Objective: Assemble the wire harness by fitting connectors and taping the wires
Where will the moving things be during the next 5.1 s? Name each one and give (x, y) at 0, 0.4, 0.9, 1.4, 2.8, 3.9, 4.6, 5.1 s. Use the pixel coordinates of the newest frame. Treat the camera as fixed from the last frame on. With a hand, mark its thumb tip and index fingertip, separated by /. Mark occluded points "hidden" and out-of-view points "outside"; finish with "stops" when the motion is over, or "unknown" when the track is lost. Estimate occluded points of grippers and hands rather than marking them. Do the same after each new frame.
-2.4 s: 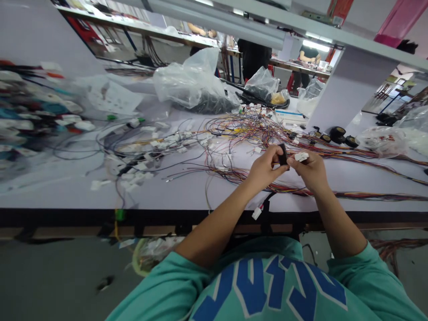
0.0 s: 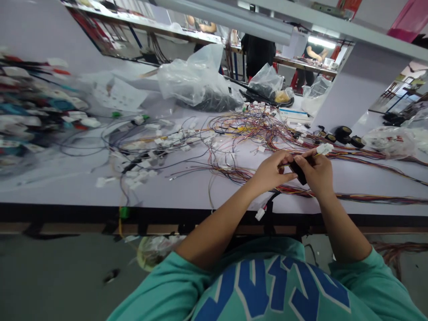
black tape roll: (298, 169) (294, 169) (276, 151) (292, 158) (286, 145) (295, 172) (279, 160) (258, 181)
multicolored wire harness with white connectors: (284, 185) (282, 183) (285, 183) (287, 181) (288, 179) (288, 181) (274, 179) (273, 177)
left hand: (296, 176)/(292, 166) (291, 170)/(286, 170) (288, 156)/(288, 158) (296, 175)/(288, 163) (287, 163)/(279, 165) (296, 163)/(288, 162) (265, 158)/(268, 160) (257, 156)/(257, 158)
right hand: (296, 156)/(297, 163) (292, 158)/(294, 165) (289, 161)/(292, 166) (297, 157)/(304, 162) (290, 157)/(296, 161) (290, 154)/(296, 158) (274, 161)/(266, 159) (274, 170)/(270, 175)

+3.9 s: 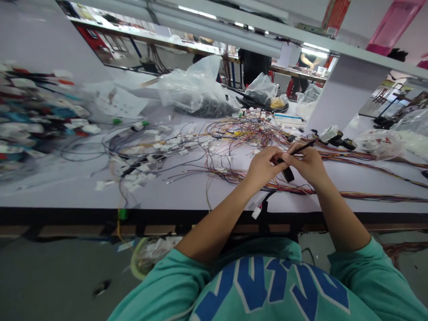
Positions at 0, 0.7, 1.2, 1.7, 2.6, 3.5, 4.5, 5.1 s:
black tape roll: (287, 171) (272, 160) (252, 180) (252, 184) (265, 188) (262, 197) (267, 196) (290, 185)
multicolored wire harness with white connectors: (281, 180) (267, 178) (267, 177) (268, 179) (254, 177) (259, 178) (271, 179) (266, 184)
left hand: (288, 163)/(281, 162) (258, 159)/(261, 160) (251, 157)/(251, 159) (245, 164)/(245, 164) (256, 172)/(257, 176) (257, 167)/(258, 173) (270, 177)/(267, 177) (268, 176)/(270, 180)
right hand: (282, 154)/(288, 158) (267, 162)/(260, 161) (268, 170)/(264, 175) (265, 176)/(263, 180) (266, 205)/(260, 198) (269, 211)/(259, 213) (268, 181)/(268, 184) (282, 200)/(279, 184)

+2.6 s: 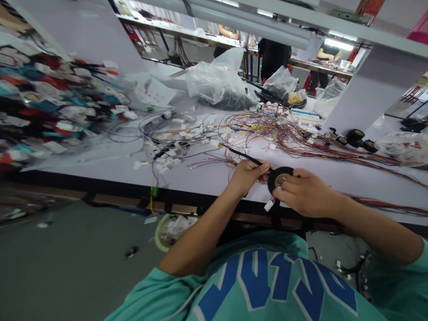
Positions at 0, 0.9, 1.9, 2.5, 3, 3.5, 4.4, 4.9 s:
black tape roll: (281, 183) (277, 192) (281, 191) (306, 182) (292, 193) (292, 192) (301, 171) (297, 168)
multicolored wire harness with white connectors: (270, 171) (276, 173) (286, 175) (280, 179) (285, 174) (282, 175) (291, 183) (288, 185)
left hand: (273, 166)/(272, 170) (274, 161)/(274, 167) (286, 172)/(282, 173) (284, 172)/(284, 176) (286, 168)/(287, 171) (286, 166)/(284, 171) (296, 172)/(292, 175) (297, 177)/(291, 179)
right hand: (281, 199)/(275, 192) (283, 205)/(272, 207) (283, 176)/(282, 179) (296, 197)/(293, 181) (290, 173)/(288, 178) (293, 205)/(287, 199) (294, 174)/(291, 175) (293, 175)/(291, 173)

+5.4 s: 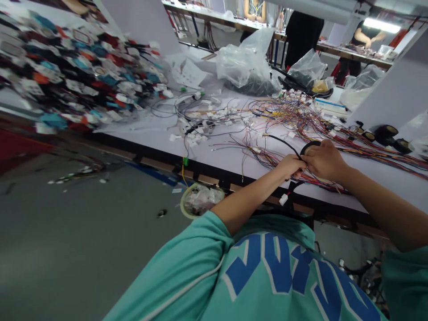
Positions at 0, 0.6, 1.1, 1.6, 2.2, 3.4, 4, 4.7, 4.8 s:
black tape roll: (311, 150) (338, 149) (339, 154) stops
multicolored wire harness with white connectors: (301, 171) (298, 173) (305, 174) (307, 183) (293, 176) (276, 172) stops
left hand: (305, 167)/(304, 169) (301, 167)/(305, 160) (306, 163)/(299, 170) (303, 191)/(305, 187) (260, 187)/(266, 185) (250, 160)/(252, 161) (246, 167)/(244, 169) (249, 159)/(247, 158) (250, 155)/(248, 154)
right hand: (306, 162)/(303, 162) (335, 153)/(332, 148) (334, 158)/(328, 153) (319, 174)/(317, 176) (305, 169)/(301, 165) (272, 164)/(266, 166) (269, 168)/(268, 169) (269, 169)/(268, 171) (272, 173)/(268, 175)

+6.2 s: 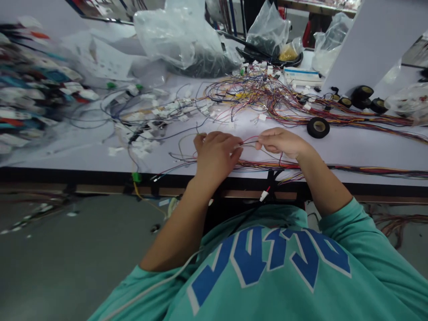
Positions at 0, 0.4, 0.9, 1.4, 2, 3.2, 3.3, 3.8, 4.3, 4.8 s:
multicolored wire harness with white connectors: (271, 164) (269, 163) (273, 162) (262, 160) (256, 162) (264, 162) stops
left hand: (240, 147)/(241, 144) (201, 145)/(206, 142) (269, 164)/(266, 163) (204, 144)/(208, 146) (192, 152)/(199, 152) (189, 145)/(195, 142) (189, 144)/(193, 141) (173, 170)/(175, 170) (186, 156)/(185, 148) (219, 160)/(222, 162)
right hand: (254, 140)/(258, 150) (258, 126)/(260, 136) (277, 103)/(260, 118) (264, 113)/(263, 124) (251, 130)/(253, 132) (265, 133)/(261, 121) (265, 133)/(261, 121) (262, 135)/(262, 120) (251, 154)/(244, 148) (272, 147)/(268, 150)

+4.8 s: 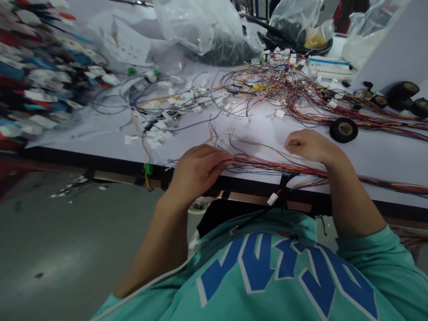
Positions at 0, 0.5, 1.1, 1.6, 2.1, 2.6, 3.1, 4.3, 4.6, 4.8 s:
multicolored wire harness with white connectors: (281, 167) (282, 169) (277, 167) (269, 170) (262, 168) (266, 167) (262, 169) (266, 171) stops
small black connector: hidden hidden hidden hidden (143, 122) (145, 117) (225, 154) (231, 160) stops
left hand: (232, 161)/(235, 162) (230, 190)/(231, 195) (224, 183)/(229, 175) (166, 143)/(172, 141) (145, 129)/(150, 126) (149, 126)/(150, 117) (226, 155)/(221, 149) (232, 162)/(231, 160) stops
right hand: (290, 149)/(284, 152) (288, 150)/(282, 151) (288, 150)/(282, 149) (246, 162)/(241, 165) (239, 164)/(235, 165) (237, 152)/(242, 151) (240, 154)/(242, 156) (245, 162)/(245, 169) (244, 162)/(245, 170) (243, 160)/(244, 166)

